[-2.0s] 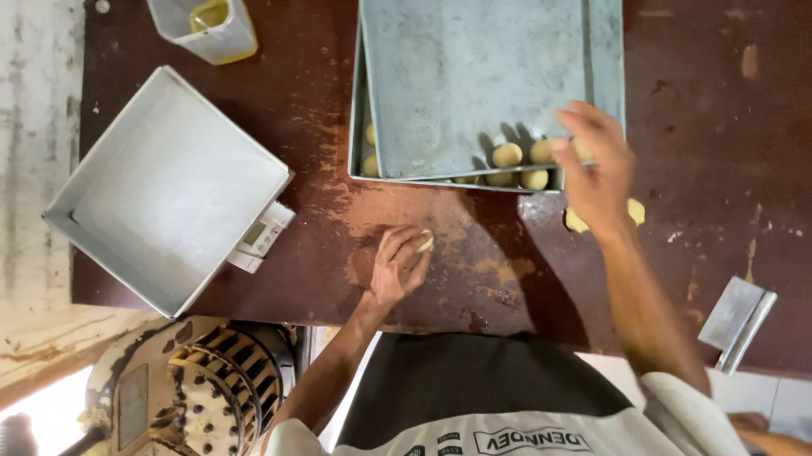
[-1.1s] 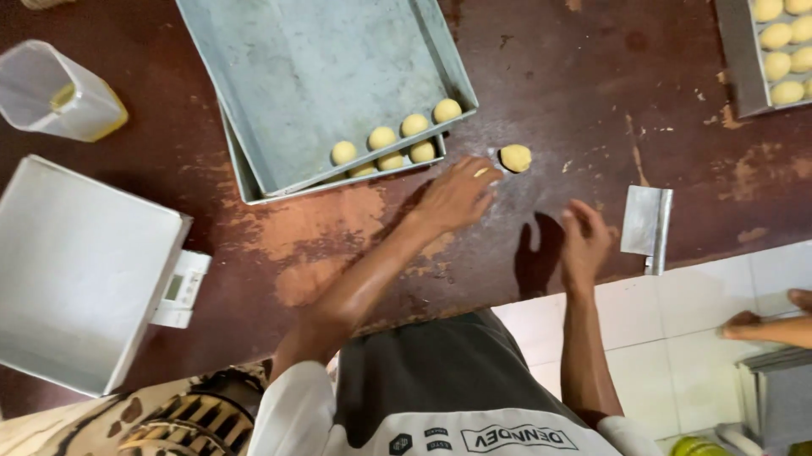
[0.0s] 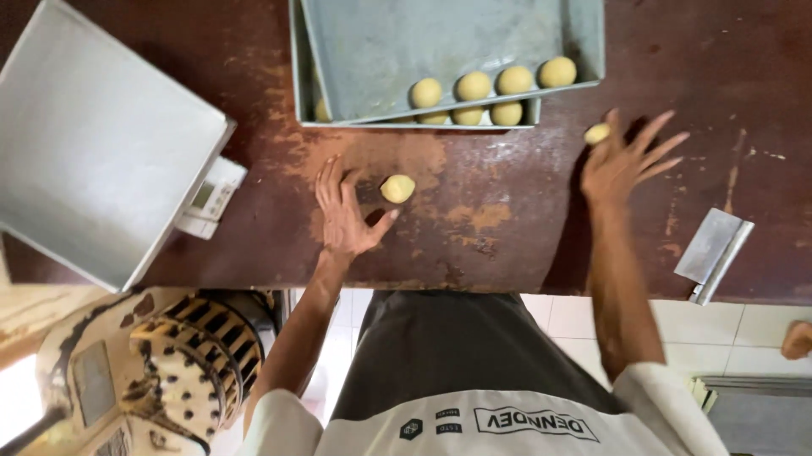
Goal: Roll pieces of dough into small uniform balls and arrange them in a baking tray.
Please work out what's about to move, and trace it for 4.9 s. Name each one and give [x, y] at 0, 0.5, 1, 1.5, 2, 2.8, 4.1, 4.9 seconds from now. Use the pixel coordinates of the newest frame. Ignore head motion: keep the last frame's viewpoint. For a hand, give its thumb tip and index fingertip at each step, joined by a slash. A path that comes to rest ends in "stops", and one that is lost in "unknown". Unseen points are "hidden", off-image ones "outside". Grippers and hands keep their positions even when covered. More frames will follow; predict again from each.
yellow dough ball: [397, 189] [397, 189] [384, 195] [343, 233] hidden hidden hidden [365, 200]
yellow dough ball: [599, 136] [556, 158] hidden hidden hidden hidden hidden hidden
left hand: [399, 208]/[361, 167] [414, 212]/[389, 166] [417, 213]/[419, 191] [376, 237]/[351, 226] [402, 262]/[397, 232] [394, 218]/[383, 177] [412, 224]/[399, 208] [390, 208]/[388, 193]
right hand: [607, 140]/[615, 105] [564, 158]/[553, 149] [541, 180]/[586, 158] [473, 222]/[468, 216] [427, 225]/[437, 192] [438, 187]/[451, 168] [465, 173]/[474, 166] [493, 183]/[504, 172]

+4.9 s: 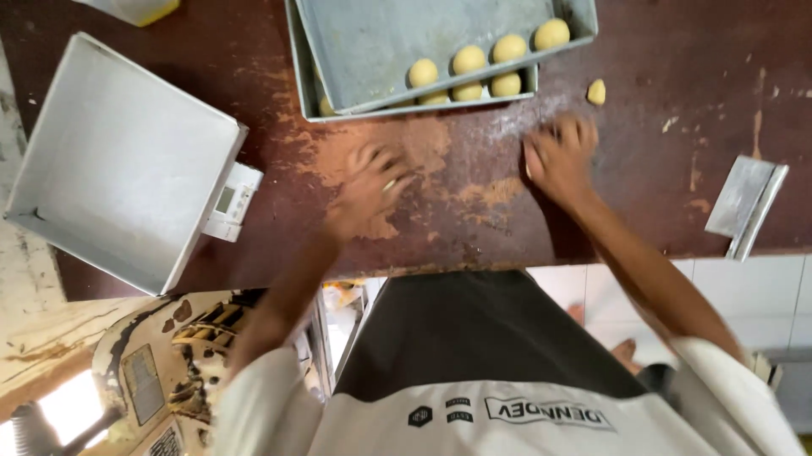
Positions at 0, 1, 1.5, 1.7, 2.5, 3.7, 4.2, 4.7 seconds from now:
yellow dough ball: [388, 185] [365, 153] [350, 133] [367, 57] [440, 60] hidden [385, 77] [385, 77]
yellow dough ball: hidden hidden [514, 182] [525, 183] [536, 182] [347, 89] stops
left hand: [413, 190]/[410, 176] [446, 182]/[440, 163] [376, 141]/[362, 121] [371, 75]/[375, 47] [466, 54]/[440, 60] [339, 209]/[304, 187] stops
right hand: [515, 152]/[525, 139] [485, 124]/[486, 117] [505, 190]/[509, 174] [515, 191]/[520, 175] [521, 193]/[526, 176] [363, 68]/[371, 66] [565, 91]/[584, 64] [516, 180]/[524, 154]

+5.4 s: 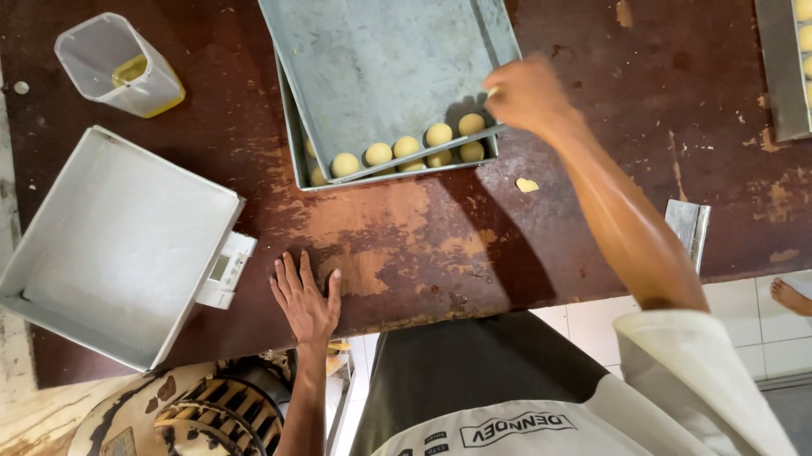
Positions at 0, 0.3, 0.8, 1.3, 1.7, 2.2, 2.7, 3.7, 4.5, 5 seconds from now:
yellow dough ball: [495, 92] [570, 155] [538, 202] [537, 211] [535, 218] [519, 217] [548, 275] [485, 279] [463, 268] [449, 261]
small dough scrap: [527, 185] [527, 185] [517, 189] [517, 163] [513, 175] [507, 191] [501, 209] stops
left hand: [338, 272]/[303, 255] [342, 269]/[307, 252] [340, 271]/[304, 255] [339, 271]/[304, 255] [341, 268]/[306, 250] [360, 261]/[328, 242] [334, 287]/[307, 269] [342, 284]/[316, 267] stops
right hand: [513, 106]/[494, 90] [570, 141]/[558, 143] [516, 210]/[522, 190] [529, 171]/[529, 146] [545, 227]/[535, 211] [516, 204]/[500, 200] [534, 271]/[535, 264] [488, 280]/[486, 272] [414, 274]/[414, 260] [441, 273]/[436, 262]

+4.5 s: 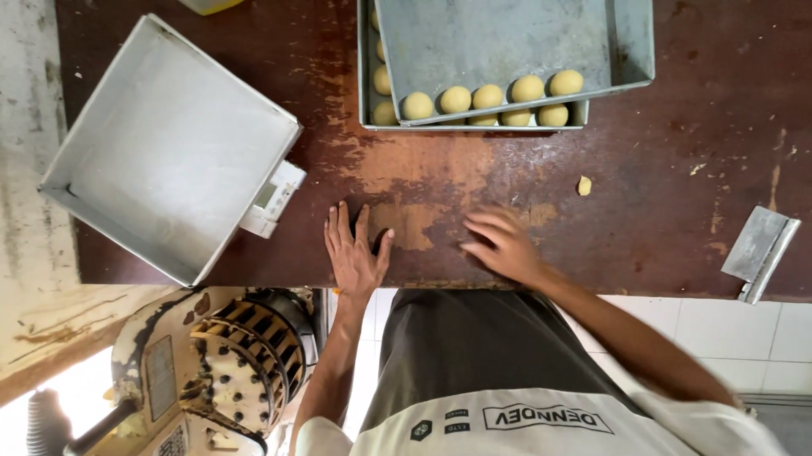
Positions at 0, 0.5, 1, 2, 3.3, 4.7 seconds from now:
yellow dough ball: [521, 242] [508, 232] [602, 50] [605, 75] stops
yellow dough ball: [566, 84] [566, 84] [566, 84] [592, 198] [508, 199] [568, 217]
small dough scrap: [584, 185] [584, 185] [584, 185] [580, 189] [496, 196] [385, 200]
left hand: [393, 232]/[366, 208] [394, 231]/[367, 209] [391, 234]/[365, 211] [390, 232]/[366, 211] [448, 229]/[429, 200] [395, 224]/[376, 206]
right hand: [467, 238]/[470, 223] [495, 243]/[493, 230] [612, 62]/[597, 43] [576, 202]/[584, 192] [509, 211]/[505, 190] [562, 212]/[569, 209]

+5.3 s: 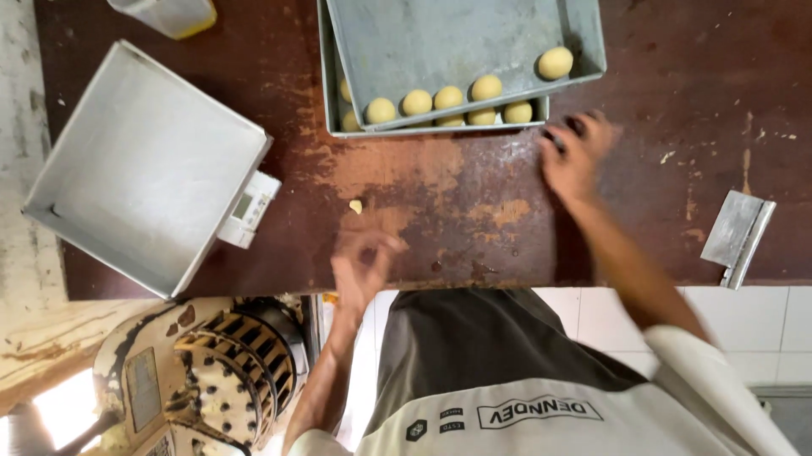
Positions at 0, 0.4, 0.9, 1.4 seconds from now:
yellow dough ball: [546, 201] [545, 197] [580, 175] [576, 213]
left hand: [396, 251]/[386, 245] [496, 393]/[491, 389] unknown
right hand: [539, 143]/[551, 139] [523, 205]/[539, 181] [552, 182]/[572, 159] [561, 219]/[567, 203]

